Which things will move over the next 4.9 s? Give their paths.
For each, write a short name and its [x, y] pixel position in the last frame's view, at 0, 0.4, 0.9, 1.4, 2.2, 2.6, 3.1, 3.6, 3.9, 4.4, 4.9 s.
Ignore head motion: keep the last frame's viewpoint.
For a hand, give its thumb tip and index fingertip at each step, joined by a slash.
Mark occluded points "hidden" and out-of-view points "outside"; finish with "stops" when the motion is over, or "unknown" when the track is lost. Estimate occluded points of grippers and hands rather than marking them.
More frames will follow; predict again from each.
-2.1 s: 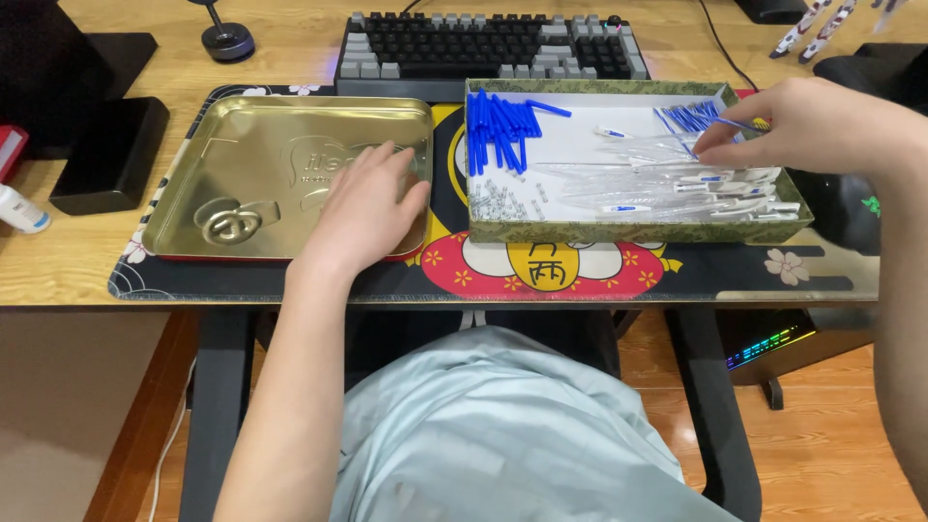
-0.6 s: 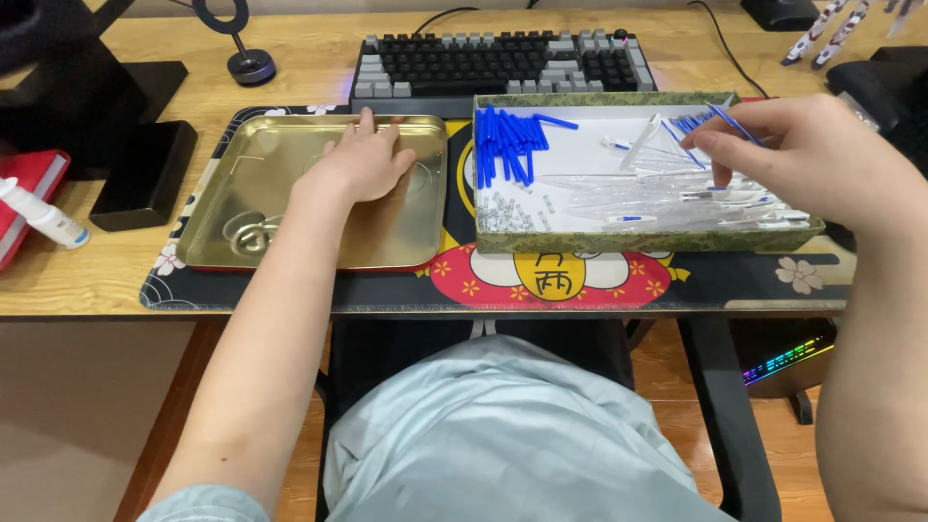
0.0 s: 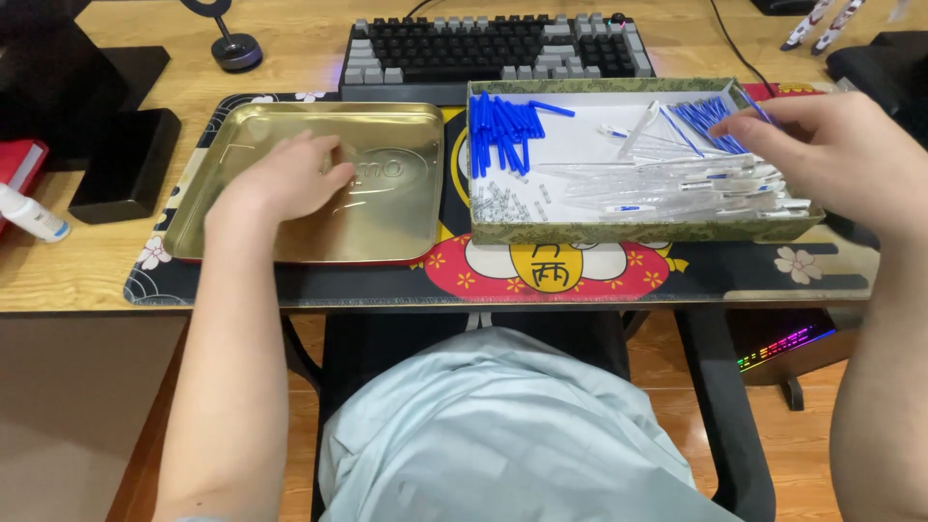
thin blue ink refill: [757, 109] [706, 98] hidden hidden hidden hidden hidden hidden hidden hidden hidden
clear pen barrel with white clip: hidden hidden hidden hidden hidden hidden hidden [685, 148] [537, 176] [425, 89] [408, 88]
left hand: [350, 166]/[342, 146] [284, 181]/[281, 170] [326, 173]/[338, 159] [375, 181]/[394, 171] [464, 203]/[491, 189] [468, 198]/[488, 185] [475, 201]/[493, 190] [473, 203]/[490, 191] [515, 202]/[516, 166] [367, 147]/[372, 136] [380, 158]/[394, 127]
right hand: [731, 124]/[717, 139] [717, 113]/[723, 110] [736, 108]/[727, 93] [726, 110]/[709, 95] [673, 150]/[670, 147] [683, 155]/[679, 154] [683, 176]/[682, 173] [700, 139]/[697, 141] [567, 180]/[558, 179] [506, 219]/[497, 205] [507, 227]/[495, 218]

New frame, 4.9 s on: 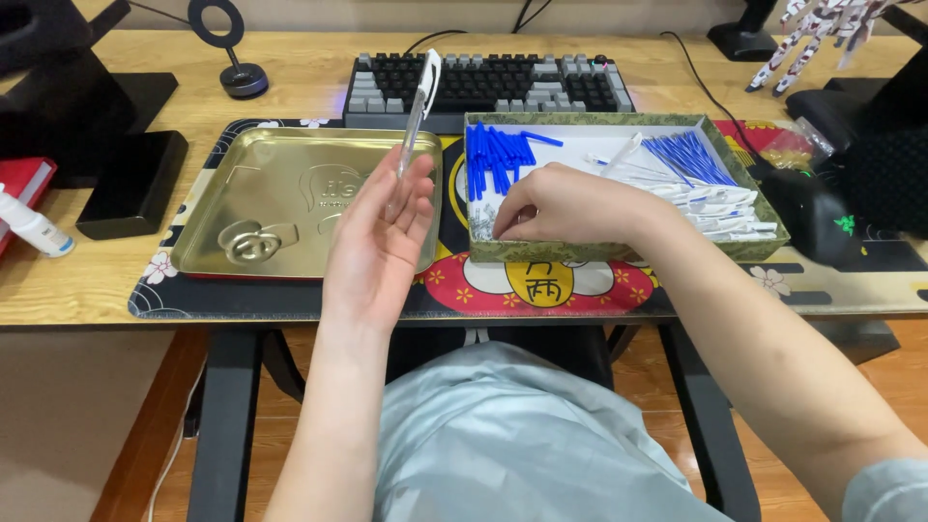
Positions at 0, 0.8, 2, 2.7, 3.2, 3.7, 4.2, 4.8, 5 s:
clear pen barrel with white clip: [419, 115] [422, 151] [465, 188] [458, 184] [471, 185] [469, 184] [463, 181] [435, 176] [435, 179]
thin blue ink refill: hidden hidden hidden hidden hidden hidden [644, 143] [638, 109] [625, 136]
left hand: [392, 177]/[404, 150] [424, 192]/[440, 149] [450, 212]/[468, 181] [448, 211]/[460, 180] [459, 213]/[470, 183] [459, 214]/[470, 182] [455, 210]/[463, 184] [443, 198]/[440, 129] [442, 199]/[442, 128]
right hand: [506, 242]/[494, 234] [497, 224]/[492, 216] [512, 139]/[510, 158] [586, 113]/[595, 133] [684, 154]/[717, 148] [691, 152]/[715, 151] [648, 139]/[643, 165] [655, 113]/[641, 120] [638, 127]/[611, 131]

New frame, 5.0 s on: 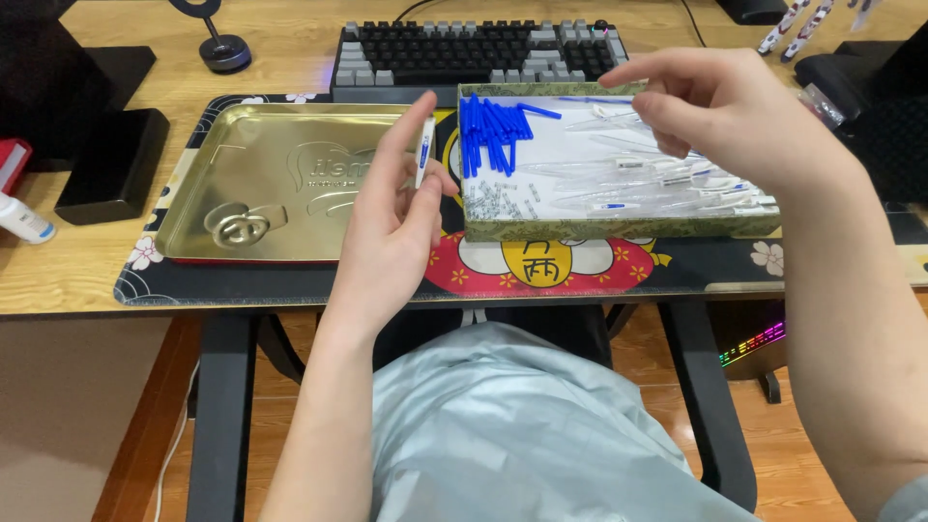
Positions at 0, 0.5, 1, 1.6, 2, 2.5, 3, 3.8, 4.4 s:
clear pen barrel with white clip: [423, 157] [456, 222] [470, 237] [466, 224] [464, 226] [470, 228] [458, 220] [459, 223] [450, 221]
thin blue ink refill: [628, 107] [583, 203] [592, 195] [596, 185] [608, 191] [530, 194] hidden hidden hidden
left hand: [432, 179]/[430, 101] [499, 206]/[499, 209] [518, 221]/[525, 231] [509, 213]/[513, 220] [509, 218]/[515, 215] [518, 222]/[516, 218] [499, 218]/[500, 217] [499, 216]/[503, 224] [490, 212]/[493, 212]
right hand: [642, 97]/[613, 102] [607, 166]/[617, 212] [609, 134]/[669, 191] [637, 144]/[631, 204] [702, 153]/[650, 200] [594, 137]/[538, 173] [490, 160]/[487, 136] [535, 119]/[541, 147] [542, 127]/[546, 105]

